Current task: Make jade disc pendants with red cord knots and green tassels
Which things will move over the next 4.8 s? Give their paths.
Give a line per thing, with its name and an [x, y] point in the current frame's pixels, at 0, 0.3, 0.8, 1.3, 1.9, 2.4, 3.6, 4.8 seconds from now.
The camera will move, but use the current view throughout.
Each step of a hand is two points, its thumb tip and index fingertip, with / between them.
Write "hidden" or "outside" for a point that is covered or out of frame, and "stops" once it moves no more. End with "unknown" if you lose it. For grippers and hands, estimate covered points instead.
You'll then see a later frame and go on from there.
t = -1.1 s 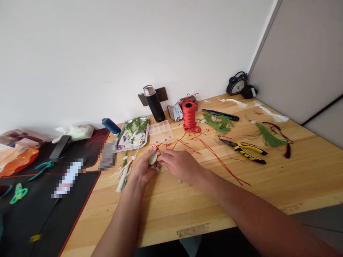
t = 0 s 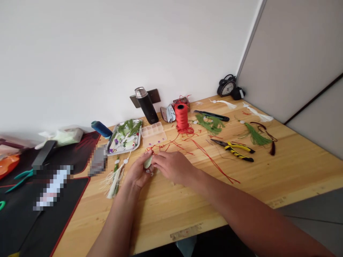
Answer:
jade disc pendant with red cord: [148, 162] [148, 163] [150, 163] [149, 163] [148, 162] [150, 163] [155, 159] [158, 162]
left hand: [154, 151]/[150, 153] [154, 152]/[151, 154] [155, 152]/[152, 155] [155, 151]/[151, 155] [153, 151]/[150, 154] [154, 151]/[152, 153] [159, 153]/[157, 154] [165, 157]/[163, 159]
right hand: [155, 165]/[154, 166] [155, 165]/[155, 166] [155, 163]/[155, 165] [157, 162]/[156, 164] [157, 156]/[158, 157] [155, 158]/[158, 159] [156, 154]/[159, 155] [160, 151]/[160, 153]

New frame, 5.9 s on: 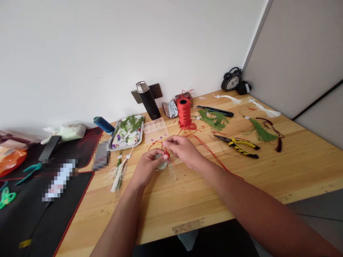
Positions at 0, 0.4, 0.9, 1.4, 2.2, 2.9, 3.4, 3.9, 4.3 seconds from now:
jade disc pendant with red cord: [162, 164] [163, 167] [163, 166] [162, 166] [154, 159] stops
left hand: [169, 156]/[166, 157] [170, 157]/[168, 159] [171, 157]/[169, 158] [170, 155]/[167, 157] [159, 146]/[158, 150] [161, 147]/[159, 150] [161, 148]/[160, 150] [158, 146]/[156, 150] [158, 146]/[157, 149]
right hand: [161, 143]/[165, 145] [160, 144]/[164, 146] [161, 145]/[164, 147] [163, 141]/[166, 144] [159, 145]/[161, 147] [158, 149]/[161, 148] [159, 149]/[160, 149] [161, 142]/[162, 147] [158, 150]/[159, 151]

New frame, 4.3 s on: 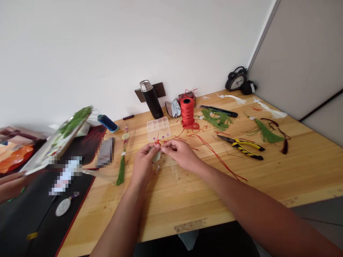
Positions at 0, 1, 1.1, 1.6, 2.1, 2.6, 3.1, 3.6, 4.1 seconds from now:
jade disc pendant with red cord: [157, 156] [153, 155] [152, 155] [149, 154] [148, 154] [150, 154] [149, 153] [158, 159] [160, 161]
left hand: [161, 145]/[160, 147] [157, 143]/[156, 147] [156, 142]/[155, 146] [152, 141]/[151, 144] [152, 141]/[150, 143] [154, 142]/[150, 144] [154, 142]/[151, 144] [164, 147]/[163, 148] [167, 149]/[166, 151]
right hand: [161, 149]/[162, 150] [162, 152]/[163, 155] [162, 153]/[163, 156] [161, 155]/[163, 159] [160, 157]/[163, 160] [161, 158]/[163, 161] [161, 158]/[163, 160] [164, 143]/[164, 147] [165, 142]/[168, 147]

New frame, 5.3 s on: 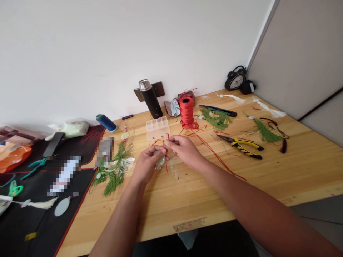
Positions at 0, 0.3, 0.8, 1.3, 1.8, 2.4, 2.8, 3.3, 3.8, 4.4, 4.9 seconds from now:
jade disc pendant with red cord: [160, 161] [160, 162] [161, 164] [161, 163] [158, 161] [159, 161] [158, 161] [159, 162] [161, 164] [164, 166] [166, 166]
left hand: [167, 149]/[165, 151] [168, 150]/[166, 151] [171, 154]/[167, 153] [170, 153]/[166, 151] [166, 150]/[162, 148] [167, 150]/[163, 149] [165, 148]/[162, 148] [167, 150]/[164, 150] [171, 154]/[166, 152] [174, 157]/[173, 154] [175, 155]/[175, 156]
right hand: [164, 142]/[167, 147] [164, 141]/[167, 146] [165, 140]/[167, 145] [166, 139]/[168, 144] [164, 142]/[165, 146] [163, 146]/[165, 149] [162, 147]/[165, 150] [163, 142]/[165, 146] [164, 142]/[167, 144] [167, 136]/[171, 140] [168, 135]/[171, 139]

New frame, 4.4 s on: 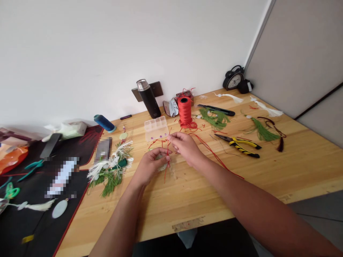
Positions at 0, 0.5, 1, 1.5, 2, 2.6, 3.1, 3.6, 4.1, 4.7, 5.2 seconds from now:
jade disc pendant with red cord: [162, 166] [164, 166] [156, 158] [156, 159] [156, 159] [156, 159] [154, 157] [153, 157] [152, 158] [154, 158] [157, 161]
left hand: [172, 157]/[171, 154] [173, 155]/[173, 156] [158, 144]/[159, 146] [161, 146]/[158, 148] [161, 146]/[158, 148] [161, 146]/[159, 149] [156, 144]/[154, 147] [154, 143]/[152, 148] [154, 144]/[151, 149] [156, 145]/[153, 147] [161, 149]/[164, 149]
right hand: [165, 136]/[169, 140] [166, 135]/[169, 139] [160, 143]/[163, 146] [161, 151]/[162, 151] [161, 152]/[162, 151] [160, 150]/[161, 154] [161, 152]/[161, 155] [159, 155]/[161, 159] [158, 157]/[160, 162] [158, 158]/[160, 162] [136, 151]/[141, 149]

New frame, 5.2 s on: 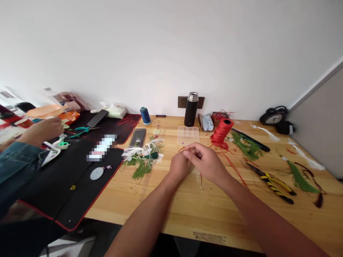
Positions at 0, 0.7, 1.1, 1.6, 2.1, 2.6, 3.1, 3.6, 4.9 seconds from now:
bunch of green and white tassels: [144, 155] [141, 158] [144, 158] [146, 156] [169, 134] [291, 116] [268, 138] [253, 143] [253, 143]
right hand: [186, 152]/[185, 151] [133, 166]/[144, 149] [146, 158]/[146, 155] [147, 155]/[148, 153] [169, 132]/[169, 129] [294, 116]/[295, 115] [273, 135]/[274, 135] [266, 143]/[267, 144] [199, 150]/[200, 157]

